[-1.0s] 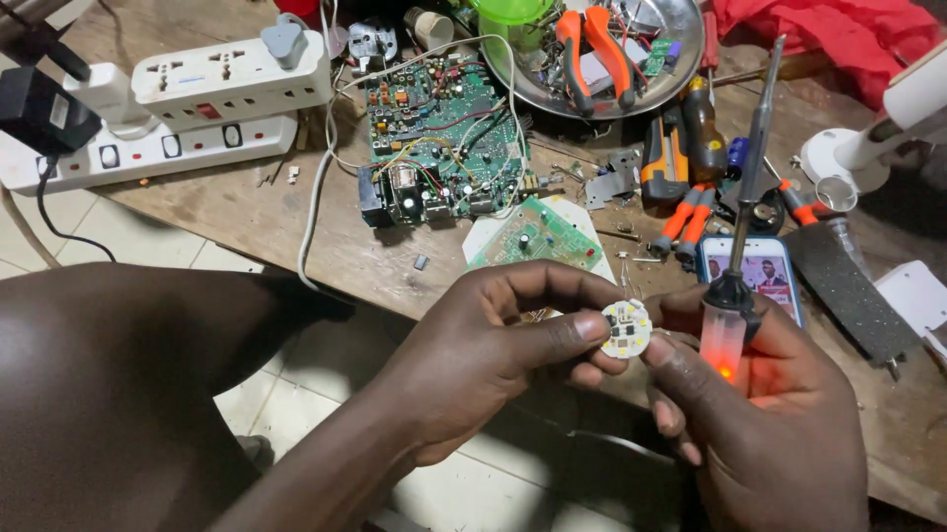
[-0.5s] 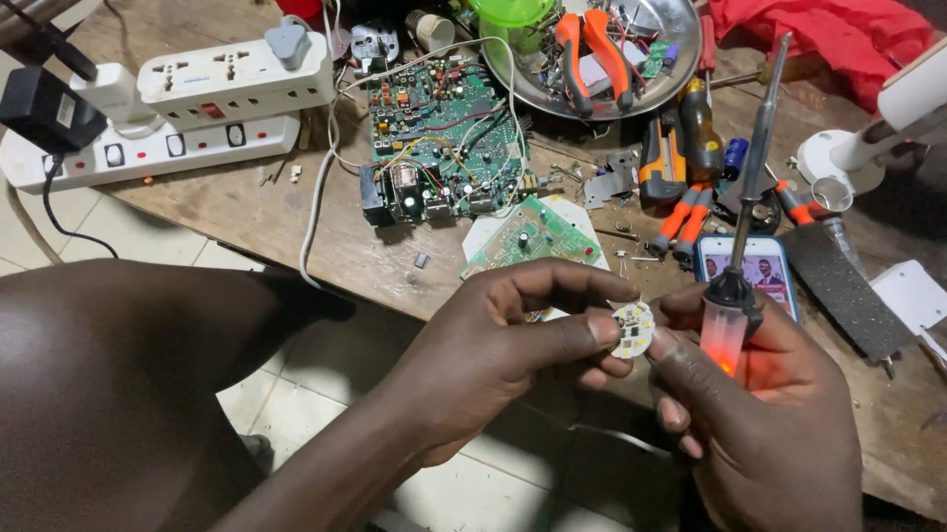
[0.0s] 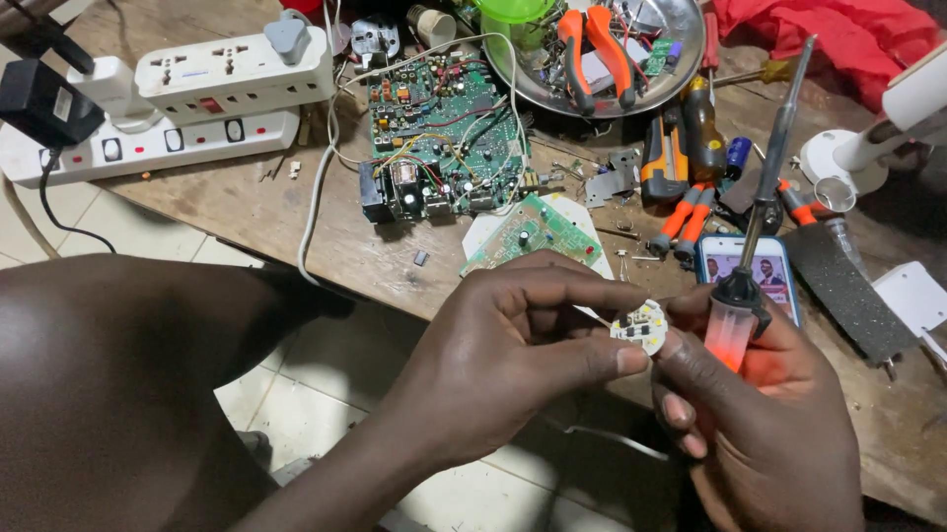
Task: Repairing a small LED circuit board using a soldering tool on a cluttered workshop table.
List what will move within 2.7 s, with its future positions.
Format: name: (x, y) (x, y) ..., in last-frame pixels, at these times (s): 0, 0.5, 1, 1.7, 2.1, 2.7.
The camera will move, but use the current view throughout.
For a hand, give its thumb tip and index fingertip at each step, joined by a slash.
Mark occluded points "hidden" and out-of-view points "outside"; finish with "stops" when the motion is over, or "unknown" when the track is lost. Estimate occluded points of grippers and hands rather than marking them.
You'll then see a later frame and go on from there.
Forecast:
small round white LED board: (639, 328) (654, 341) (660, 352) (665, 354) (674, 354) (685, 361)
soldering iron with glowing translucent handle: (743, 270) (748, 270) (757, 272) (780, 279) (784, 281) (803, 283)
left hand: (638, 354)/(647, 302) (651, 369)/(672, 305) (640, 379)/(689, 306) (661, 388)/(692, 309) (663, 389)/(676, 300) (660, 383)/(681, 290)
right hand: (658, 334)/(670, 313) (687, 351)/(685, 313) (688, 362)/(671, 324) (702, 366)/(704, 330) (706, 379)/(708, 321) (721, 384)/(723, 332)

